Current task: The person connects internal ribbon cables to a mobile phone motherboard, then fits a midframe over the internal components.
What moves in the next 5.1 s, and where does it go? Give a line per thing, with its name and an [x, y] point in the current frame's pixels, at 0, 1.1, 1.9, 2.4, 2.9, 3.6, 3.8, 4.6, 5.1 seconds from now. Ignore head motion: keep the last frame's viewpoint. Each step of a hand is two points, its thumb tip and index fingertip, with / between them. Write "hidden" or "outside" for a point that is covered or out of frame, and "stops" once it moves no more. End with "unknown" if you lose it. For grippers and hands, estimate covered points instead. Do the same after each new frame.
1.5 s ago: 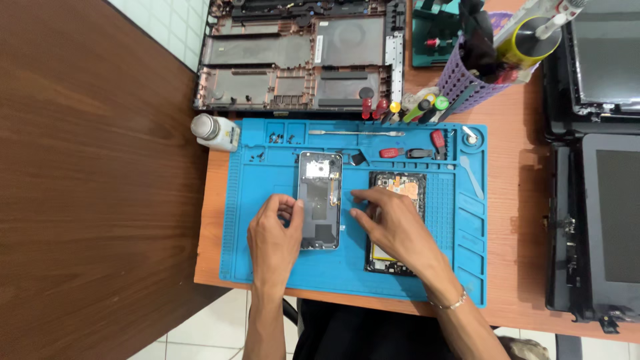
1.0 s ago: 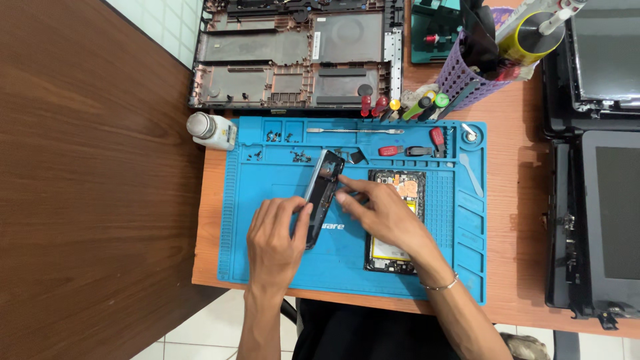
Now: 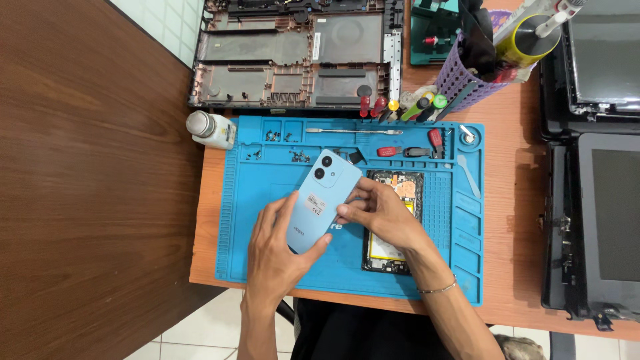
phone back cover, light blue outside and grey inside: [322, 201] [320, 199] [301, 162] [294, 142] [294, 145] [279, 143] [266, 144] [255, 171] [254, 179]
phone midframe with black graphite sheet: hidden [330, 213] [326, 216] [326, 225] [327, 230] [342, 229] [340, 229] [336, 227] [332, 225]
left hand: [328, 239]/[295, 193] [315, 223]/[301, 186] [288, 167]/[280, 164] [286, 124]/[271, 136] [284, 131]/[279, 127] [254, 127]/[256, 117] [237, 129]/[240, 125] [230, 167]/[230, 158] [230, 179]/[230, 174]
right hand: [339, 209]/[333, 189] [345, 211]/[345, 204] [347, 212]/[346, 211] [350, 221]/[344, 217] [343, 215]/[346, 221] [341, 200]/[334, 199] [341, 200]/[333, 200] [334, 204]/[340, 204] [345, 208]/[350, 199]

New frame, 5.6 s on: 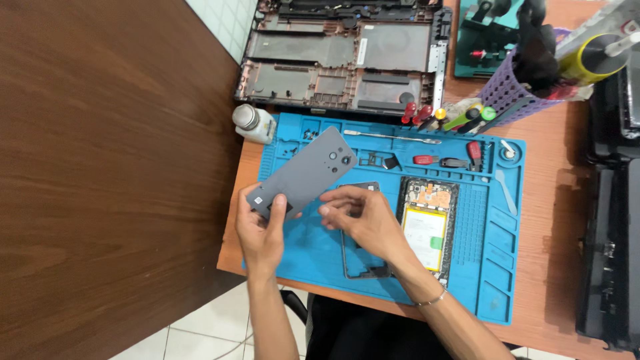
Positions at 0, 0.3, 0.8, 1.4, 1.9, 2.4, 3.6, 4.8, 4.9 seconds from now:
phone back cover, light blue outside and grey inside: [302, 175] [307, 179] [303, 181] [309, 185] [305, 191] [263, 194] [280, 213] stops
phone midframe with black graphite sheet: [363, 232] [363, 232] [363, 232] [363, 232] [363, 232] [363, 232] [364, 232] [355, 220] [359, 218]
left hand: [281, 196]/[270, 184] [289, 202]/[280, 191] [288, 202]/[279, 193] [298, 211]/[287, 197] [292, 210]/[282, 199] [248, 217]/[242, 211] [342, 249]/[326, 257] [338, 236]/[331, 244] [342, 234]/[336, 243]
right hand: [324, 210]/[323, 201] [319, 205]/[321, 209] [333, 209]/[335, 202] [306, 206]/[288, 199] [311, 199]/[297, 194] [341, 218]/[327, 212] [382, 202]/[387, 203] [371, 210]/[375, 197] [377, 210]/[381, 195]

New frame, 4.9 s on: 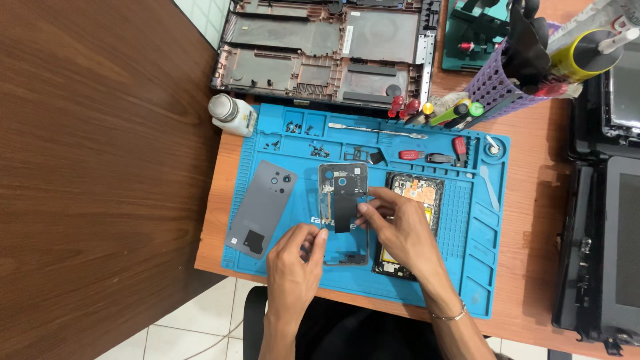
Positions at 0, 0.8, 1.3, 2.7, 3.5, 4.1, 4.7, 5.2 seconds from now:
phone midframe with black graphite sheet: [343, 214] [355, 207] [357, 208] [359, 216] [350, 225] [331, 210] [370, 207] [412, 219]
left hand: [325, 232]/[318, 241] [336, 218]/[327, 215] [332, 216]/[328, 216] [335, 212]/[333, 211] [323, 172]/[325, 186] [284, 165]/[302, 181] [349, 241]/[347, 233] [383, 252]/[376, 233]
right hand: [362, 207]/[366, 190] [371, 201]/[376, 185] [373, 201]/[378, 184] [375, 207]/[378, 191] [368, 217]/[367, 194] [361, 256]/[351, 234] [381, 251]/[378, 238] [413, 261]/[413, 239]

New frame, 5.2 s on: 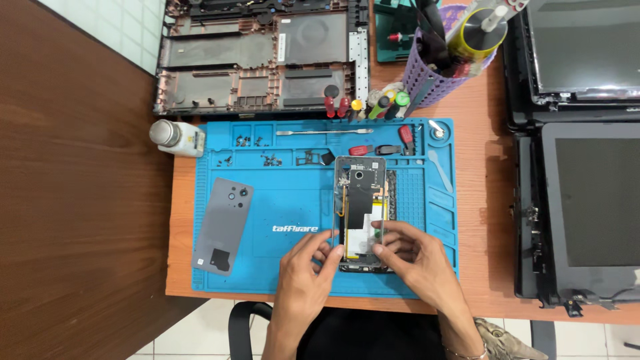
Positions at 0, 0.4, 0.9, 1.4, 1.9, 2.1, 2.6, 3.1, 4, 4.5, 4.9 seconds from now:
phone midframe with black graphite sheet: [360, 211] [367, 215] [369, 204] [350, 212] [361, 214] [364, 213] [362, 210] [354, 212] [343, 221] [345, 224] [349, 223]
left hand: [342, 247]/[335, 230] [355, 250]/[341, 228] [365, 268]/[356, 252] [306, 250]/[303, 242] [312, 254]/[309, 244] [321, 259]/[318, 247] [315, 255]/[314, 245] [301, 248]/[300, 240] [361, 230]/[362, 219] [355, 235]/[354, 225] [351, 249]/[355, 239]
right hand: [375, 251]/[374, 229] [387, 248]/[389, 221] [365, 253]/[370, 218] [393, 222]/[400, 203] [371, 219]/[392, 214] [375, 214]/[391, 212] [389, 210]/[404, 192] [388, 212]/[388, 194] [368, 235]/[371, 210] [369, 234]/[370, 211] [376, 224]/[378, 202]

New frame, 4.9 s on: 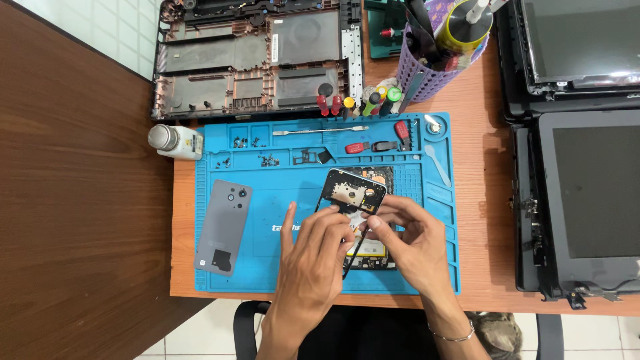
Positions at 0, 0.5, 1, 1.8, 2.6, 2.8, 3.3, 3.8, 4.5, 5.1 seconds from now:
phone midframe with black graphite sheet: [344, 220] [342, 218] [340, 211] [351, 226] [338, 219] [339, 217] [339, 210] stops
left hand: [345, 245]/[348, 236] [345, 254]/[345, 245] [340, 270]/[340, 265] [340, 264]/[318, 220] [338, 252]/[328, 219] [345, 247]/[327, 214] [348, 235]/[330, 207] [344, 229]/[325, 208] stops
right hand: [371, 221]/[374, 198] [370, 214]/[372, 196] [374, 207]/[374, 189] [361, 214]/[358, 196] [357, 228]/[354, 216] [364, 219]/[360, 210] [365, 215]/[348, 197] [355, 211]/[346, 192] stops

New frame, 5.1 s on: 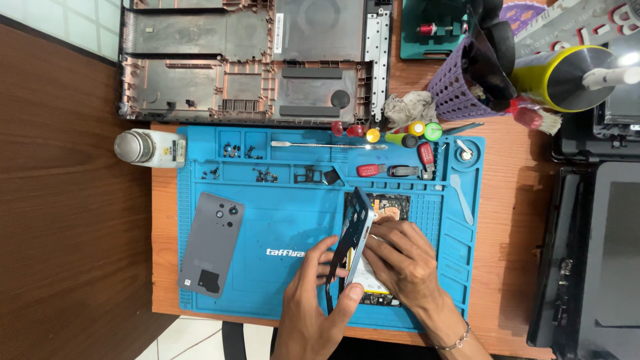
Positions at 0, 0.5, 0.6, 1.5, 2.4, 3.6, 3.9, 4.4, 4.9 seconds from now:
left hand: [359, 283]/[333, 239] [360, 285]/[334, 241] [361, 284]/[336, 240] [359, 285]/[333, 240] [358, 286]/[332, 240] [358, 285]/[321, 235] stops
right hand: [366, 247]/[364, 234] [360, 253]/[365, 243] [363, 254]/[367, 243] [363, 254]/[364, 242] [364, 256]/[365, 243] [370, 259]/[366, 246] [365, 261]/[364, 245] [367, 261]/[367, 246] [372, 266]/[369, 245]

